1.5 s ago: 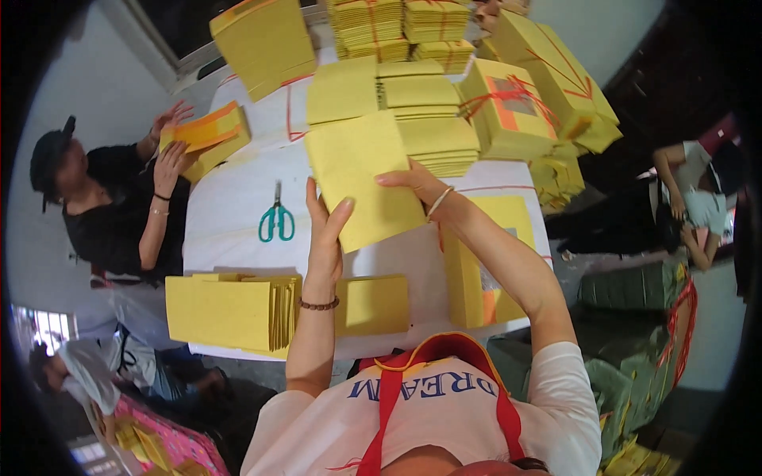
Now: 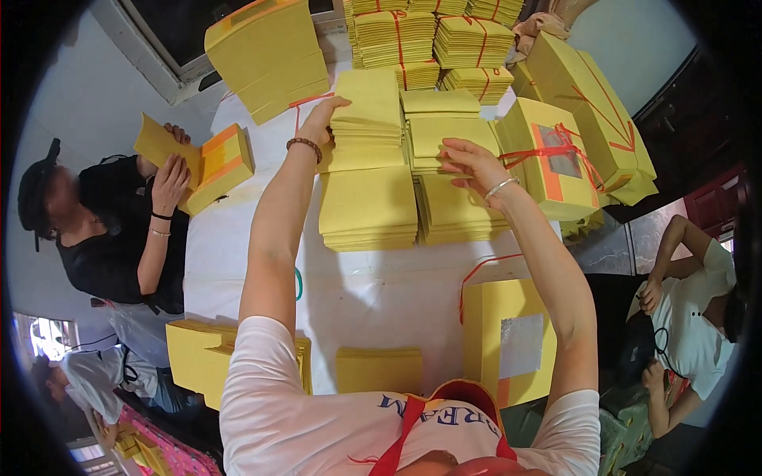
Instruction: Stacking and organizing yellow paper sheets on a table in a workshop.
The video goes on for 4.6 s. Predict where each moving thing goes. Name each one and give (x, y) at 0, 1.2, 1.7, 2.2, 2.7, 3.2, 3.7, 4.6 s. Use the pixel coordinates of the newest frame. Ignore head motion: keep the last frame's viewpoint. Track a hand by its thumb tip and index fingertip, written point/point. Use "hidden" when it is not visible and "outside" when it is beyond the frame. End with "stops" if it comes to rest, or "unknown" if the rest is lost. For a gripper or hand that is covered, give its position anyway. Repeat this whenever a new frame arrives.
left hand: (349, 101)/(351, 105) (380, 447)/(385, 440) (398, 425)/(401, 419) (405, 431)/(410, 427) (442, 443)/(449, 429) (423, 453)/(421, 442) (421, 441)/(429, 438) (418, 449)/(418, 443)
right hand: (447, 149)/(442, 144) (522, 298)/(502, 275) (450, 467)/(422, 452) (432, 435)/(430, 424) (448, 427)/(444, 421) (470, 430)/(464, 427) (463, 431)/(456, 423) (440, 429)/(440, 423)

